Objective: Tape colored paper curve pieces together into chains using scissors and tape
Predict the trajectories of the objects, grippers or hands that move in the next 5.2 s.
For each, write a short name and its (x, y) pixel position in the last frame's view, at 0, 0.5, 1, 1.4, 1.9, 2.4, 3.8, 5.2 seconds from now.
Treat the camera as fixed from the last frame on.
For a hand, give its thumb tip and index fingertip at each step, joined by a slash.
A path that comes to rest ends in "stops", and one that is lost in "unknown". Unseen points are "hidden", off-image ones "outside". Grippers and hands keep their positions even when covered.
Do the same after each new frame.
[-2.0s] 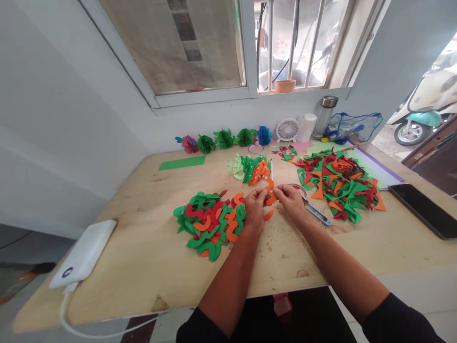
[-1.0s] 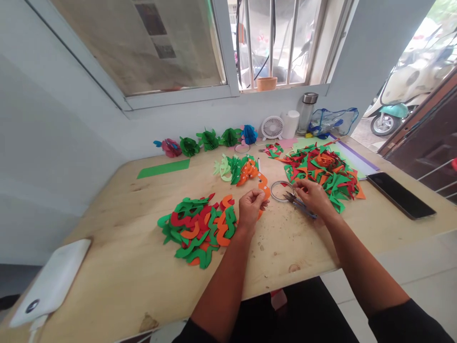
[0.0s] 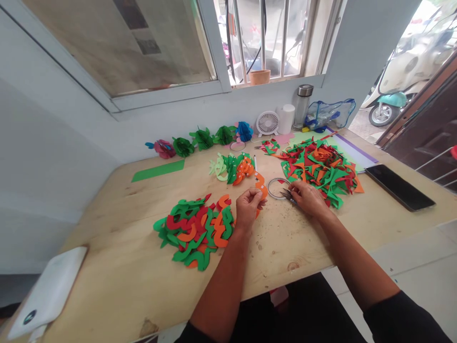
right hand: (293, 192)/(289, 191) (292, 192)/(292, 193) (293, 192)/(292, 194) (287, 193)/(288, 196) (277, 195)/(278, 196) (267, 196)/(271, 197) (269, 197)/(268, 196) (271, 194)/(273, 186)

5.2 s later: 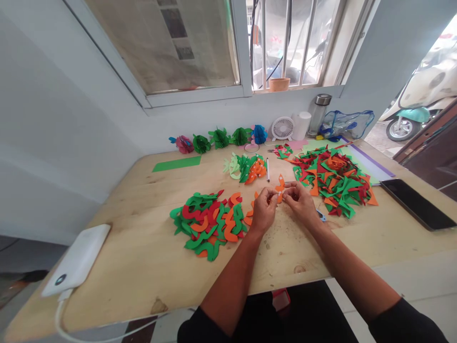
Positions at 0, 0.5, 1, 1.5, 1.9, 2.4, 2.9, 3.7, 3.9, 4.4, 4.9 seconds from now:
orange curved paper piece: (281, 188) (285, 187) (281, 187) (278, 181) (277, 182) (275, 182) (275, 181) (273, 181) (273, 180) (273, 180) (276, 184)
left hand: (277, 196)/(277, 197) (273, 191)/(268, 187) (273, 194)/(267, 186) (271, 192)/(266, 184) (272, 192)/(266, 184) (272, 190)/(266, 184) (273, 190)/(266, 184) (272, 190)/(265, 184) stops
right hand: (283, 196)/(284, 188) (289, 190)/(292, 184) (289, 189)/(291, 185) (280, 197)/(276, 192) (279, 197)/(275, 193) (279, 198)/(275, 192) (280, 198)/(275, 191) (278, 199)/(273, 192) (278, 199)/(273, 192) (276, 201)/(272, 192) (282, 192)/(281, 187)

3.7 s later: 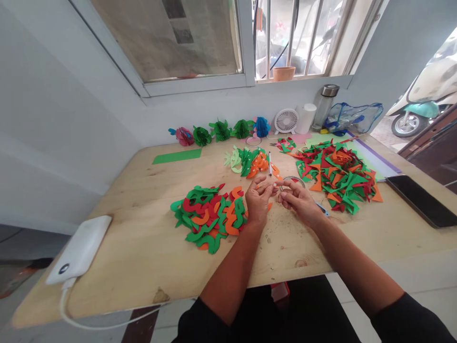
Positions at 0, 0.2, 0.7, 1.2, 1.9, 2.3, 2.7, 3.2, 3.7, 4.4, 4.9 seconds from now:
orange curved paper piece: (276, 175) (277, 175) (276, 175) (279, 178) (287, 179) (288, 179) (290, 180) (285, 180) (276, 185) (274, 187) (281, 190)
left hand: (275, 184)/(267, 178) (275, 184)/(267, 177) (273, 185)/(263, 177) (274, 185)/(264, 179) (278, 189)/(270, 179) (279, 190)/(272, 178) (283, 197)/(286, 178) (282, 192)/(273, 173) (281, 192)/(267, 172) (274, 190)/(263, 174) (286, 192)/(279, 179)
right hand: (281, 194)/(276, 187) (281, 194)/(276, 187) (279, 196)/(275, 186) (285, 187)/(284, 181) (285, 187)/(287, 195) (285, 187)/(289, 196) (286, 187)/(289, 196) (284, 192)/(291, 201) (281, 198)/(285, 206) (275, 202)/(277, 206) (289, 186)/(286, 186)

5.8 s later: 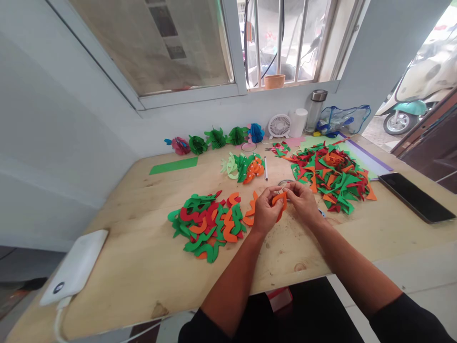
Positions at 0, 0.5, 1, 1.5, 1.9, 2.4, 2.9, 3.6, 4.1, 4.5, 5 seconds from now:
left hand: (282, 200)/(282, 190) (272, 195)/(267, 181) (276, 196)/(277, 189) (277, 194)/(277, 197) (279, 194)/(277, 196) stops

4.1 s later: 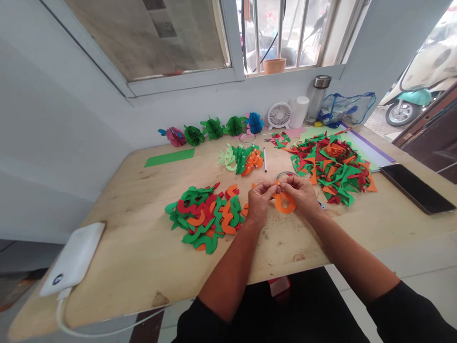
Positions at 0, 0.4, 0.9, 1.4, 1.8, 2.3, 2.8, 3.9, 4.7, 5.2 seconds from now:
orange curved paper piece: (283, 200) (284, 200) (283, 200) (283, 200) (282, 201) (282, 201) (280, 202) (281, 201) (278, 192) (276, 191)
right hand: (279, 184)/(281, 188) (279, 184)/(281, 188) (280, 185)/(280, 188) (279, 184)/(280, 187) (279, 185)/(280, 188) (280, 186)/(280, 189) (280, 186)/(279, 191) (280, 185)/(280, 189) (310, 169)/(307, 169) (300, 184)/(298, 185)

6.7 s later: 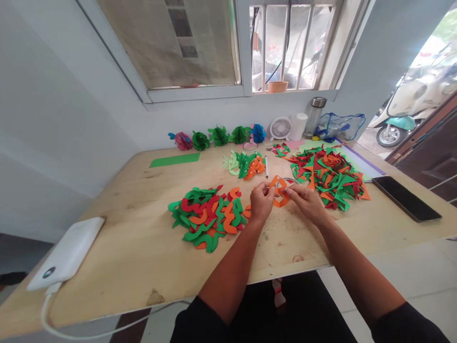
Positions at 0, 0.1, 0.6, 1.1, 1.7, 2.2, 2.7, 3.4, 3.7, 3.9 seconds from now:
orange curved paper piece: (279, 191) (281, 190) (284, 186) (284, 187) (283, 185) (285, 185) stops
left hand: (277, 188)/(277, 189) (279, 188)/(279, 188) (290, 193)/(287, 197) (289, 198)/(286, 197) (285, 197)/(283, 194) (286, 197)/(285, 196) stops
right hand: (286, 191)/(282, 198) (289, 189)/(283, 196) (292, 187)/(286, 191) (292, 188)/(287, 190) (293, 190)/(293, 195) (293, 191)/(294, 196) (292, 192)/(293, 196) (291, 192)/(290, 197) stops

